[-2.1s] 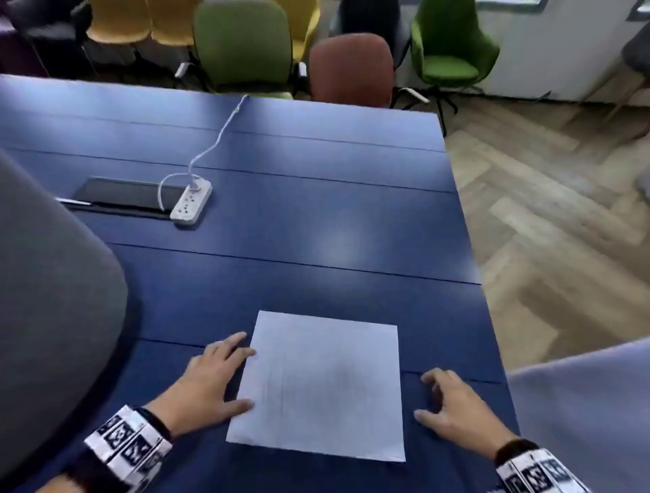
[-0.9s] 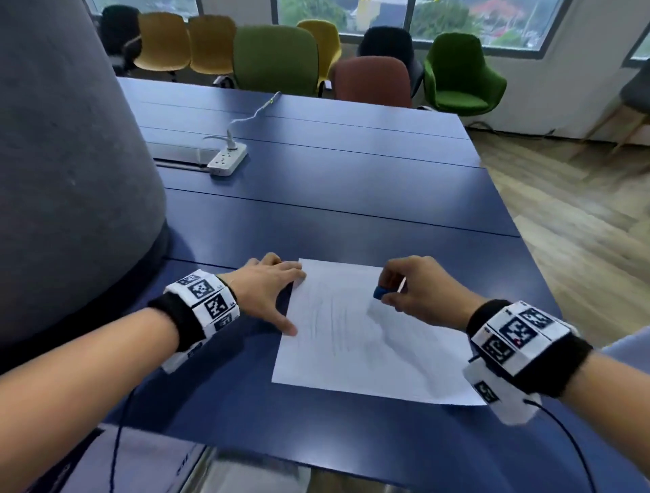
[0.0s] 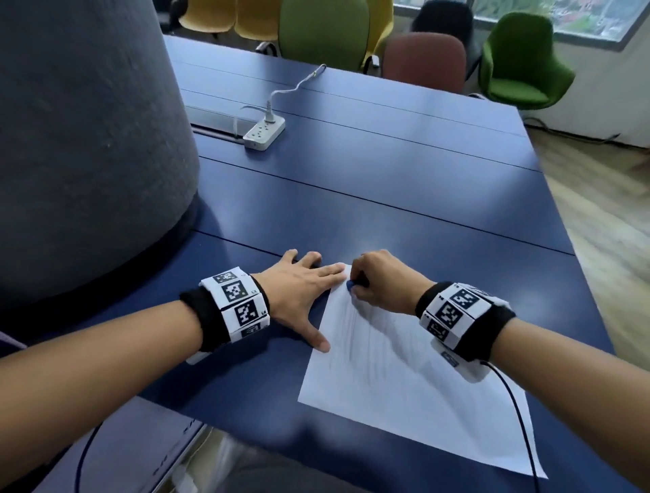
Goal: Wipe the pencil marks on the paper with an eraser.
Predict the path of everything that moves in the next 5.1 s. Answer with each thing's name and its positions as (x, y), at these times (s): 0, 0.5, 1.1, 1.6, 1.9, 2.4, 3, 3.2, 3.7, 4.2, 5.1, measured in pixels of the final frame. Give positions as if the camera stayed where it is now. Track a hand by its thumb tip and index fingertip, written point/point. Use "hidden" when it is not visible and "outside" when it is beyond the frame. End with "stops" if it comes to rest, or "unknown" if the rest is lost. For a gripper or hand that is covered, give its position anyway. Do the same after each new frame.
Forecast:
small blue eraser: (351, 285) (350, 313) (346, 318) (352, 298) (353, 301) (347, 320) (349, 328) (351, 319) (349, 327) (342, 348) (339, 374)
white paper sheet with pencil marks: (416, 366) (421, 385) (420, 383) (422, 385) (424, 386) (421, 381) (424, 391) (425, 391) (426, 394) (425, 391) (429, 410)
left hand: (327, 351)/(346, 271) (331, 367)/(358, 283) (328, 366)/(356, 284) (331, 365)/(358, 286) (330, 365)/(357, 285) (329, 366)/(357, 286) (330, 371)/(359, 290) (330, 371)/(359, 290) (326, 378)/(357, 289) (326, 378)/(352, 289) (325, 399)/(355, 300)
right hand: (354, 284)/(363, 287) (355, 315)/(362, 319) (350, 322)/(355, 322) (356, 301)/(364, 304) (357, 303)/(362, 302) (352, 321)/(357, 320) (351, 331)/(356, 331) (352, 321)/(358, 323) (351, 331)/(356, 328) (345, 351)/(347, 346) (341, 378)/(342, 370)

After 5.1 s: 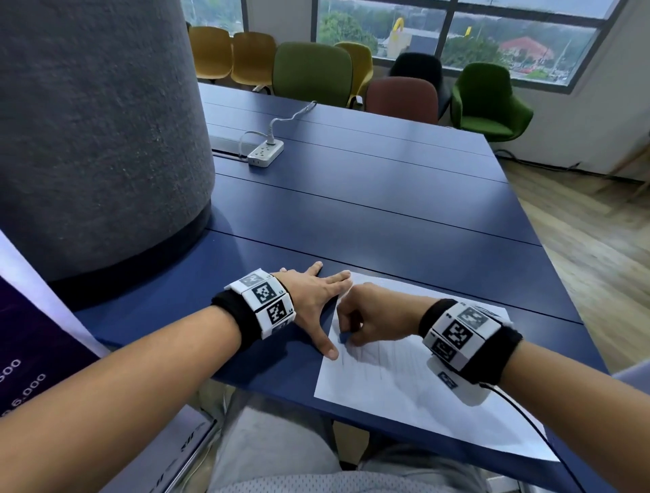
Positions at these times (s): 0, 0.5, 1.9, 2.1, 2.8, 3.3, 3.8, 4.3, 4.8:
small blue eraser: (344, 336) (343, 335) (344, 345) (347, 331) (353, 313) (359, 295) (359, 298) (359, 307) (361, 289)
right hand: (346, 339)/(347, 333) (343, 340)/(350, 334) (347, 349)/(352, 341) (349, 333)/(355, 327) (355, 312)/(351, 307) (358, 298)/(358, 293) (363, 299)/(371, 299) (361, 309)/(366, 306) (363, 293)/(366, 291)

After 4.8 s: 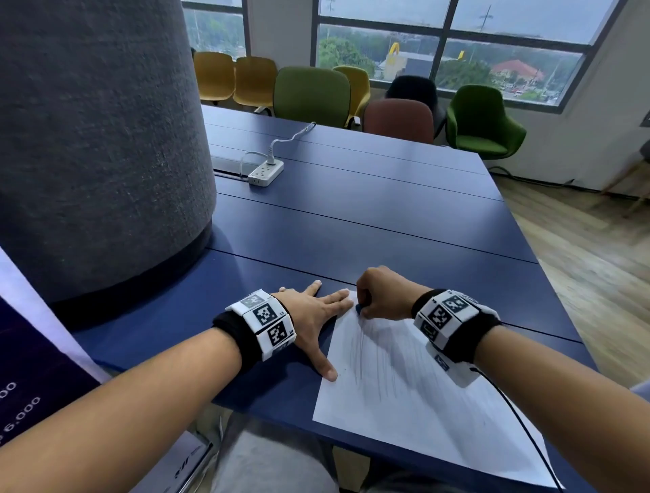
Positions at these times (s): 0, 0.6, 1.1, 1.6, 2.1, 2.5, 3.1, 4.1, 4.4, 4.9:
small blue eraser: (360, 308) (353, 327) (350, 350) (348, 383) (346, 360) (347, 375) (355, 369) (359, 326) (357, 319) (360, 336)
right hand: (362, 312)/(365, 311) (354, 333)/(357, 326) (350, 355)/(350, 346) (351, 384)/(347, 376) (346, 366)/(348, 357) (348, 379)/(350, 369) (359, 376)/(360, 366) (361, 334)/(366, 327) (358, 326)/(364, 320) (363, 342)/(367, 335)

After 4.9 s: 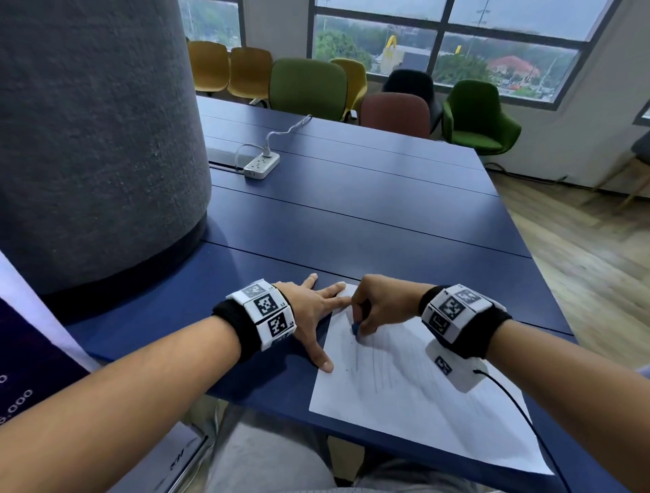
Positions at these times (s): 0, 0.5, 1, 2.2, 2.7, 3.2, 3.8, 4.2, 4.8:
small blue eraser: (355, 328) (360, 302) (359, 309) (355, 339) (355, 358) (350, 353) (347, 357) (354, 373) (367, 301)
right hand: (358, 334)/(362, 327) (361, 308)/(365, 304) (361, 314)/(366, 309) (357, 344)/(360, 336) (356, 364)/(357, 356) (350, 359)/(353, 351) (347, 364)/(351, 357) (357, 377)/(360, 369) (373, 307)/(374, 303)

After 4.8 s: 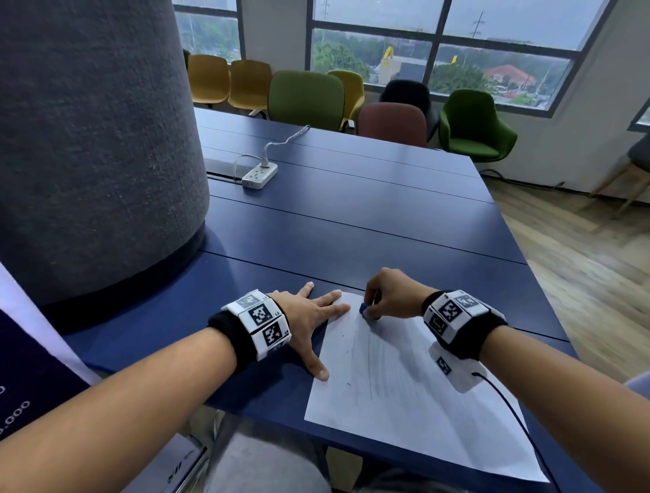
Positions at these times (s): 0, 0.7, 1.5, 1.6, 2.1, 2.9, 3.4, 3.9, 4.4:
small blue eraser: (364, 309) (356, 318) (409, 412) (409, 413) (410, 413) (408, 414) (409, 413) (407, 360) (360, 304)
left hand: (324, 381)/(347, 304) (324, 382)/(348, 304) (344, 384)/(351, 325) (369, 443)/(380, 373) (360, 442)/(350, 362) (388, 394)/(379, 332) (372, 370)/(363, 320) (332, 390)/(347, 299) (330, 395)/(342, 301)
right hand: (369, 316)/(370, 311) (358, 322)/(363, 320) (405, 412)/(397, 385) (405, 415)/(398, 386) (405, 412)/(398, 385) (403, 411)/(398, 383) (403, 415)/(399, 395) (404, 366)/(407, 365) (361, 308)/(363, 302)

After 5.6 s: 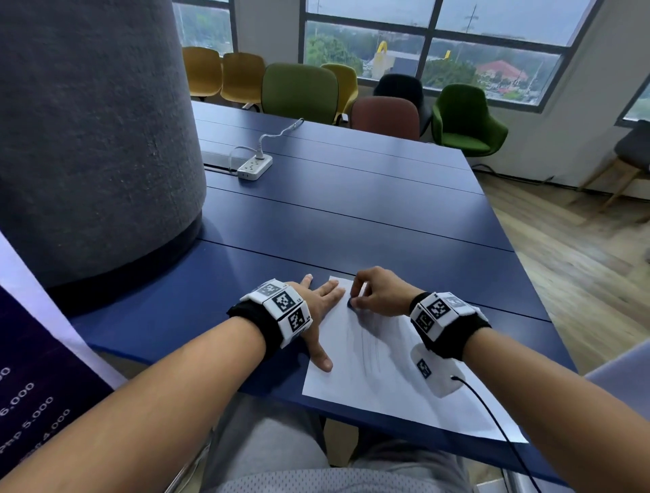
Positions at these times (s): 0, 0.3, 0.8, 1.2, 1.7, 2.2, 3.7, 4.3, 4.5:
small blue eraser: (351, 304) (349, 323) (352, 311) (349, 317) (348, 340) (338, 325) (349, 374) (352, 355) (356, 310)
right hand: (351, 303)/(354, 299) (349, 323)/(351, 318) (349, 311)/(352, 303) (348, 317)/(350, 312) (348, 338)/(349, 335) (338, 326)/(340, 319) (349, 373)/(349, 369) (350, 355)/(352, 350) (355, 312)/(358, 303)

